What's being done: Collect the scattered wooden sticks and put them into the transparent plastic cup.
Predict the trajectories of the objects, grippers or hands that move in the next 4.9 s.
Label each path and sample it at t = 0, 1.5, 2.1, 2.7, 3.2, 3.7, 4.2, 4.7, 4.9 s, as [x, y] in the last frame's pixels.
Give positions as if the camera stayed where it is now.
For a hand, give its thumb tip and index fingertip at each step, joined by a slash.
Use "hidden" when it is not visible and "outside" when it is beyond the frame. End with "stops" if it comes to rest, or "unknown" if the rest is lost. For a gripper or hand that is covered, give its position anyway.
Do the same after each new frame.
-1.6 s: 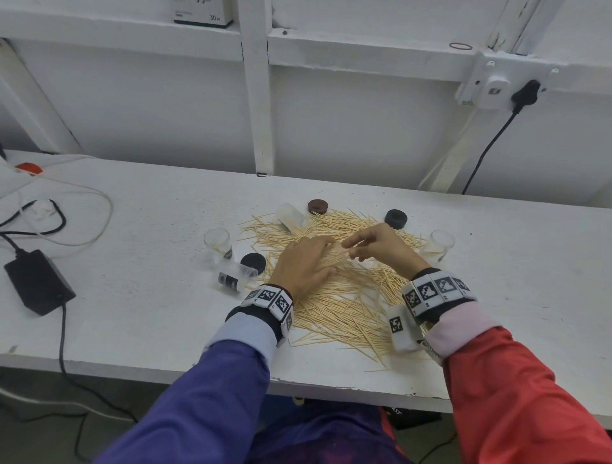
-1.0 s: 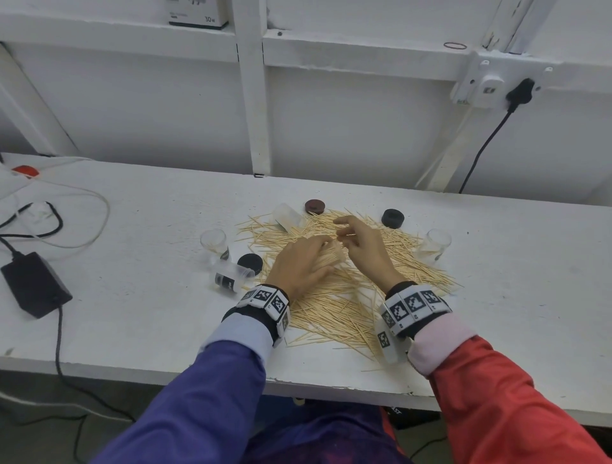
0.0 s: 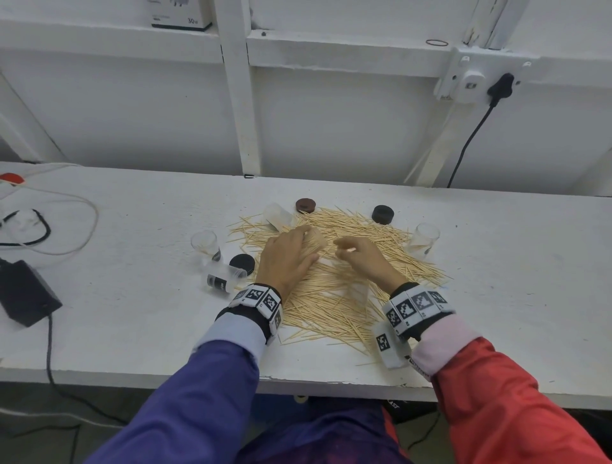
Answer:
clear plastic cup with wooden sticks: [312, 243] [322, 258] [320, 250] [313, 240] [311, 242] [307, 243] [309, 241] [309, 245] [311, 246]
left hand: [318, 252]/[308, 226] [327, 269]/[326, 241] [327, 261]/[320, 232] [322, 251]/[309, 219] [318, 251]/[313, 230] [315, 250]/[313, 233] [314, 254]/[304, 217] stops
right hand: [335, 249]/[332, 239] [333, 250]/[336, 246] [340, 237]/[324, 223] [336, 249]/[331, 236] [336, 271]/[332, 265] [330, 269]/[331, 272] [336, 265]/[337, 265] [351, 245]/[351, 245] [345, 248]/[346, 248]

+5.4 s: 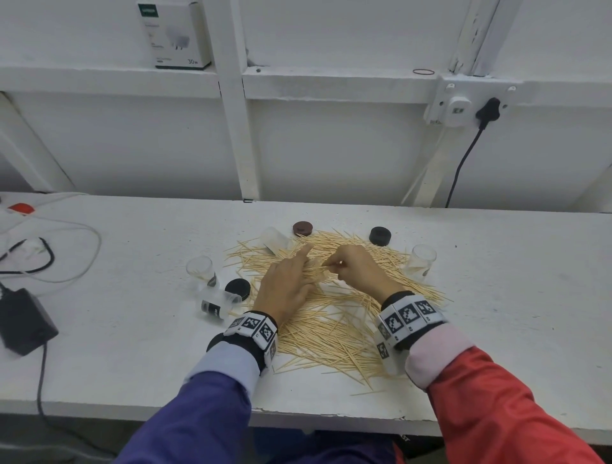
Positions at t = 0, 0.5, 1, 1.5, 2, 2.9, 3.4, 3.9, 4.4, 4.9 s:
left hand: [315, 282]/[307, 242] [318, 283]/[311, 244] [315, 279]/[319, 249] [314, 278]/[317, 259] [316, 276]/[315, 249] [314, 284]/[309, 244] [320, 278]/[311, 244] [325, 282]/[319, 246] stops
right hand: [330, 268]/[324, 265] [332, 259]/[321, 253] [390, 255]/[384, 250] [389, 265]/[384, 260] [367, 286]/[367, 274] [362, 287]/[354, 290] [349, 244]/[348, 241] [323, 263]/[324, 260] [327, 255]/[328, 257] [332, 247]/[323, 247]

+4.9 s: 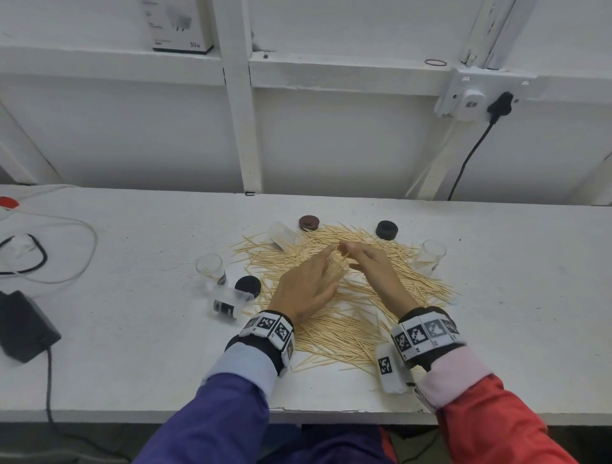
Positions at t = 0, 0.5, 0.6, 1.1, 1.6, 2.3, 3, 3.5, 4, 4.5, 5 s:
small bunch of wooden sticks: hidden hidden hidden hidden hidden hidden hidden hidden hidden [360, 288] [358, 271]
right hand: [348, 244]/[337, 244] [345, 248]/[335, 240] [351, 246]/[341, 244] [359, 250]/[350, 247] [361, 285]/[363, 290] [366, 236]/[362, 240] [342, 248]/[339, 248] [338, 260]/[338, 252] [345, 256]/[344, 255] [365, 294]/[360, 289] [356, 274]/[358, 275]

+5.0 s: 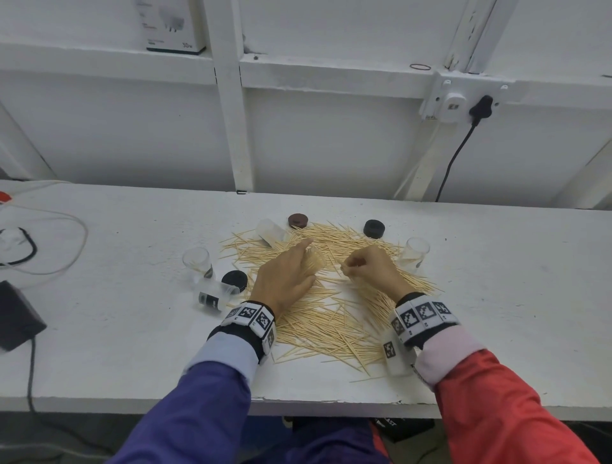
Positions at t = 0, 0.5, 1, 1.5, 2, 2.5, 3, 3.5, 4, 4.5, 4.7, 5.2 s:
small bunch of wooden sticks: [342, 267] [346, 235] [326, 243] [334, 237] [319, 253] hidden hidden hidden hidden hidden hidden hidden
left hand: [314, 275]/[308, 237] [317, 278]/[311, 239] [323, 278]/[314, 236] [325, 279]/[318, 237] [325, 277]/[315, 236] [324, 276]/[316, 237] [325, 277]/[316, 238] [324, 280]/[318, 238] [311, 272]/[305, 238] [303, 274]/[301, 238] [304, 273]/[302, 237] [312, 277]/[309, 237]
right hand: [341, 269]/[343, 271] [344, 239]/[343, 238] [323, 248]/[323, 246] [332, 242]/[331, 238] [319, 254]/[318, 254] [325, 247]/[316, 249] [327, 246]/[317, 248] [321, 258]/[319, 248] [333, 278]/[328, 270] [327, 286]/[323, 291] [336, 284]/[331, 289] [332, 260]/[334, 263]

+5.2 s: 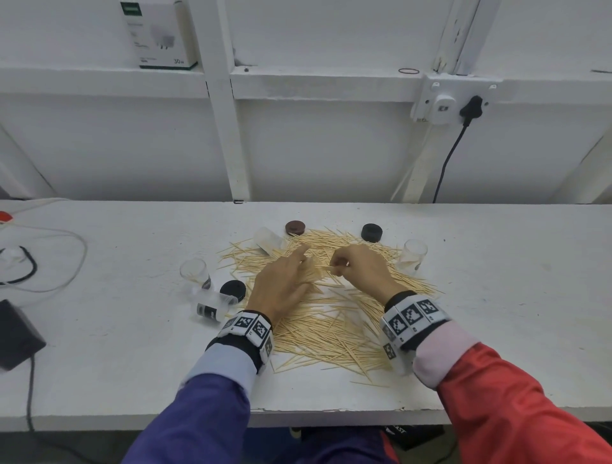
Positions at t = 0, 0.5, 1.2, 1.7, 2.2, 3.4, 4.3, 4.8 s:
left hand: [310, 284]/[305, 243] [316, 287]/[309, 245] [308, 267]/[294, 237] [305, 277]/[294, 239] [304, 278]/[293, 241] [314, 275]/[297, 234] [318, 272]/[302, 234] [318, 278]/[309, 253]
right hand: [329, 266]/[332, 269] [319, 272]/[322, 268] [299, 272]/[305, 241] [335, 284]/[333, 278] [342, 282]/[337, 283] [317, 244]/[312, 238] [309, 268]/[311, 250] [315, 273]/[317, 247]

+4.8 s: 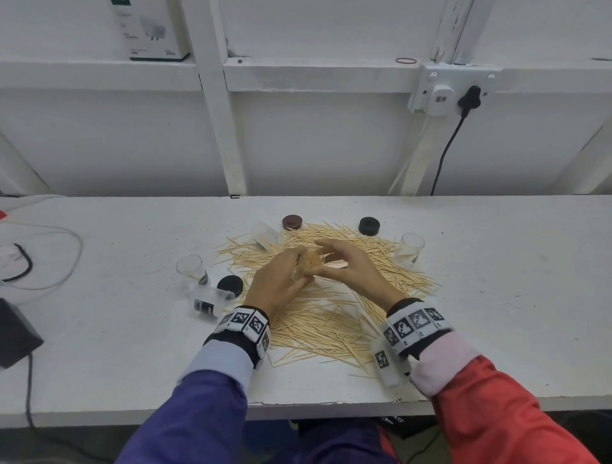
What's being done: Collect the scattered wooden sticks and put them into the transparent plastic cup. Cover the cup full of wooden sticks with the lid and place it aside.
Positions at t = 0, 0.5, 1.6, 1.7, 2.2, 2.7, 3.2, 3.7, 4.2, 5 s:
clear plastic cup with wooden sticks: [307, 263] [308, 265] [311, 269] [313, 269] [307, 266] [308, 262] [422, 231] [455, 263] stops
brown round lid: hidden [420, 321] [354, 265] [343, 263] [318, 253] [314, 248] [431, 217] [462, 250] stops
empty clear plastic cup: [408, 250] [408, 250] [408, 250] [408, 250] [408, 250] [408, 250] [408, 250] [408, 250] [409, 250] [321, 262]
left hand: [316, 272]/[306, 247] [316, 277]/[306, 249] [317, 280]/[309, 252] [318, 283]/[312, 254] [318, 278]/[309, 255] [318, 271]/[310, 249] [313, 269]/[311, 249] [307, 272]/[311, 257] [305, 274]/[312, 261] [318, 280]/[311, 252]
right hand: [312, 267]/[314, 241] [398, 318]/[399, 292] [342, 266]/[343, 247] [330, 264]/[328, 248] [312, 263]/[307, 243] [296, 264]/[302, 239] [403, 230]/[431, 208] [449, 261]/[463, 240] [399, 256]/[398, 231] [324, 267]/[330, 247]

